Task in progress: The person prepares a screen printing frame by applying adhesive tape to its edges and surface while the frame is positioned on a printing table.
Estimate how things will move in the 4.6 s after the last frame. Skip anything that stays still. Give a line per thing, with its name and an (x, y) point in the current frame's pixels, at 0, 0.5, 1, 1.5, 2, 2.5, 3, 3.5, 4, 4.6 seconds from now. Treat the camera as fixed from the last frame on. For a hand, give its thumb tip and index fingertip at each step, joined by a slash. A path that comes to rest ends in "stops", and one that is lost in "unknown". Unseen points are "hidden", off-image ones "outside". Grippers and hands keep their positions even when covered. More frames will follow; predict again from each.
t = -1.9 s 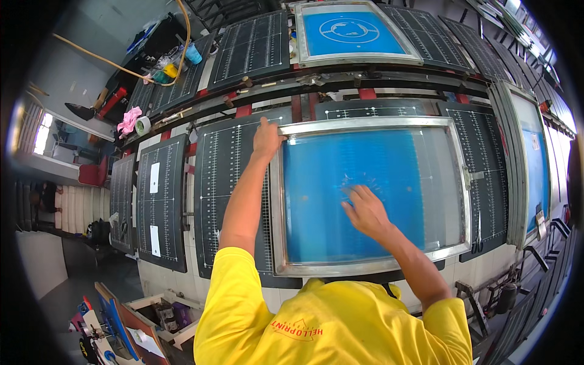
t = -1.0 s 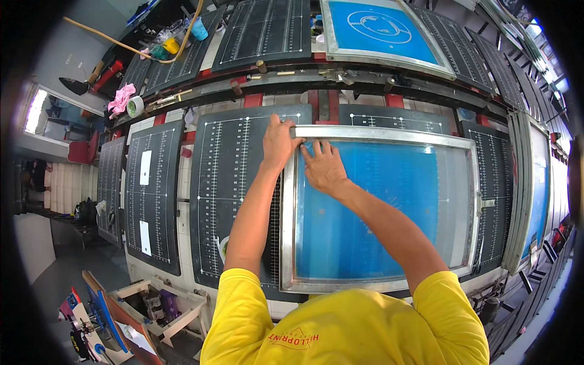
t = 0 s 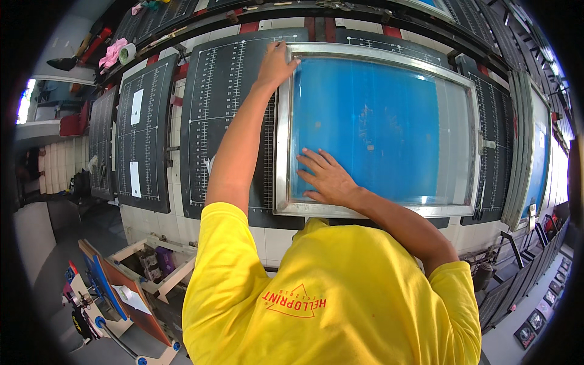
green-edged screen printing frame with blue mesh: (381, 130) (381, 130) (383, 134) (398, 138) (492, 92) (417, 59) (385, 122) (379, 123) stops
left hand: (297, 58)/(284, 41) (276, 137)/(270, 124) (340, 216)/(340, 197) (341, 217)/(342, 199) (384, 183)/(350, 133) (245, 192)/(251, 182) (290, 172)/(293, 183) (291, 171)/(295, 182) (287, 169)/(277, 166) (269, 174)/(258, 170)
right hand: (306, 193)/(302, 172) (298, 168)/(303, 156) (404, 211)/(404, 210) (412, 232)/(407, 230) (406, 205)/(399, 204) (467, 174)/(455, 163) (454, 184)/(445, 194) (449, 175)/(441, 184) (445, 179)/(439, 186) (447, 182)/(447, 179)

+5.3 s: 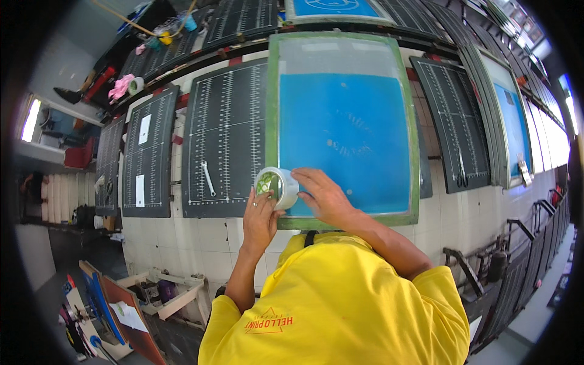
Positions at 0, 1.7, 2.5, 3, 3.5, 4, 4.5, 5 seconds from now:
roll of clear tape with green core: (276, 189) (293, 214) (295, 213) (298, 212) (303, 222) (298, 221) (248, 218) (191, 296)
strip of clear tape: hidden hidden hidden hidden hidden (337, 211) (377, 225) (468, 353)
left hand: (279, 209)/(276, 200) (301, 237)/(293, 226) (304, 239)/(297, 227) (305, 238)/(298, 227) (305, 249)/(297, 234) (302, 241)/(298, 222) (271, 259)/(245, 241) (230, 341)/(195, 335)
right hand: (301, 194)/(294, 178) (313, 215)/(314, 206) (318, 214)/(318, 208) (324, 209)/(325, 204) (327, 222)/(329, 217) (359, 215)/(362, 215) (470, 217)/(472, 218) (519, 299)/(515, 300)

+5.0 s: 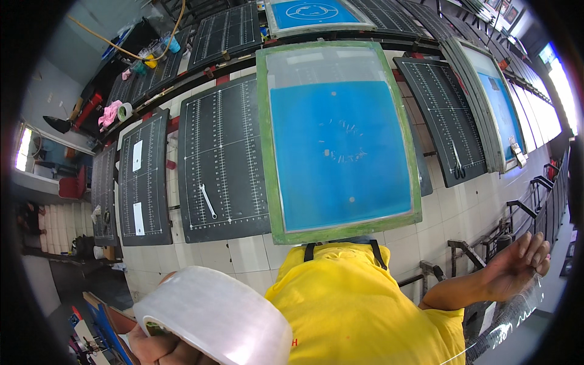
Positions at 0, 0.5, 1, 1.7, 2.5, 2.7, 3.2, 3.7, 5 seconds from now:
roll of clear tape with green core: (214, 324) (226, 174) (228, 189) stops
strip of clear tape: (500, 328) (500, 321) (497, 325) (439, 315) (333, 93) stops
left hand: (263, 364)/(225, 364) (233, 179)/(225, 179) (260, 203)/(245, 191) (353, 302)/(343, 307) (296, 99)/(288, 104) stops
right hand: (534, 272)/(531, 274) (532, 271)/(528, 277) (535, 270)/(532, 274) (528, 242)/(524, 247) (367, 97)/(370, 100) (365, 97)/(369, 100) (363, 98)/(367, 100) (362, 99)/(367, 101) (319, 107)/(331, 90)

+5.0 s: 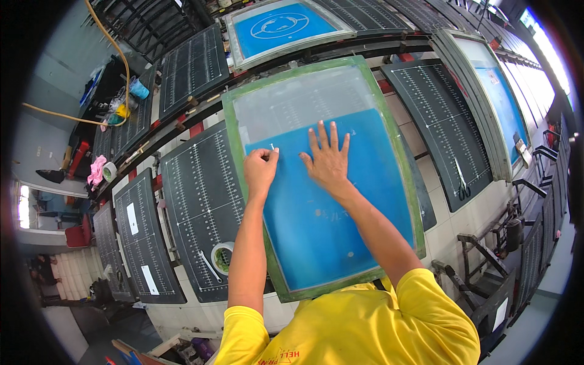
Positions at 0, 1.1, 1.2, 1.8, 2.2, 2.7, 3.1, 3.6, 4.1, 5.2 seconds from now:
roll of clear tape with green core: (225, 257) (225, 257) (225, 257) (229, 255) (260, 284) (292, 294) (292, 291) outside (256, 280) (226, 249)
strip of clear tape: hidden hidden hidden hidden hidden hidden (328, 270) outside (474, 364) (438, 350)
left hand: (276, 150)/(271, 157) (259, 169)/(249, 156) (242, 186)/(234, 174) (235, 269)/(231, 263) (256, 292)/(258, 291) (281, 303)/(284, 302) (304, 304)/(294, 293) outside (262, 310)/(233, 281) (356, 364)/(342, 354)
right hand: (303, 154)/(313, 130) (289, 245)/(288, 227) (302, 252)/(299, 239) (304, 274)/(298, 269) (278, 271)/(264, 262) (310, 285)/(308, 281) (346, 258)/(348, 254) (469, 347)/(469, 352) (492, 338)/(495, 339) (480, 319)/(493, 316)

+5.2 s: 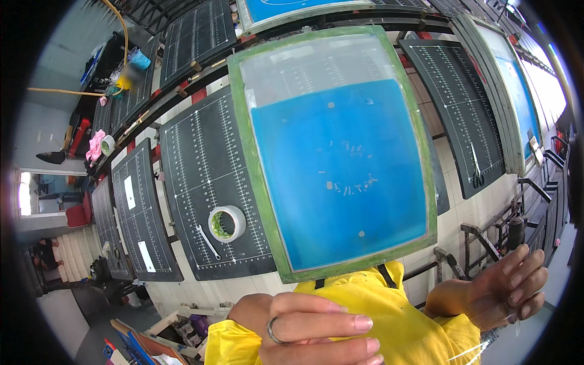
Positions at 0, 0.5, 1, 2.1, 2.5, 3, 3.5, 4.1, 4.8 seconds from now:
roll of clear tape with green core: (226, 223) (226, 223) (226, 223) (226, 223) (226, 223) (226, 223) (226, 223) (226, 223) (236, 233)
strip of clear tape: (468, 351) (346, 126) (340, 126) (341, 125) (340, 125) (337, 125) (342, 127) stops
left hand: outside/(369, 361) (315, 134)/(307, 140) (315, 132)/(309, 139) (314, 132)/(308, 138) (314, 130)/(308, 138) (313, 129)/(305, 136) (328, 145)/(325, 126) (241, 196)/(231, 182) (248, 248)/(244, 242)
right hand: (504, 317)/(516, 315) (374, 123)/(380, 115) (363, 123)/(370, 109) (362, 139)/(365, 119) (354, 134)/(363, 111) (317, 142)/(321, 118) (340, 137)/(345, 114) (318, 143)/(327, 118) (280, 240)/(268, 230)

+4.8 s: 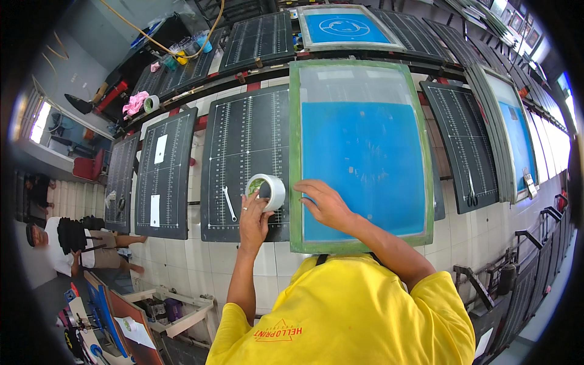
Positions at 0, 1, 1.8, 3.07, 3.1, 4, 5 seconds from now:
roll of clear tape with green core: (265, 193) (303, 231) (299, 235) (253, 192) stops
short strip of clear tape: hidden hidden (361, 248) (437, 283) (433, 279) (373, 226) (371, 209)
left hand: (270, 210)/(268, 203) (304, 253)/(298, 240) (328, 258)/(306, 244) (267, 201)/(257, 195) (268, 203)/(257, 197) (359, 224)/(354, 229) (357, 214)/(350, 216)
right hand: (304, 202)/(297, 189) (319, 242)/(318, 237) (392, 245)/(395, 247) (436, 275)/(449, 275) (431, 271)/(445, 269) (389, 219)/(393, 220) (382, 197)/(386, 195)

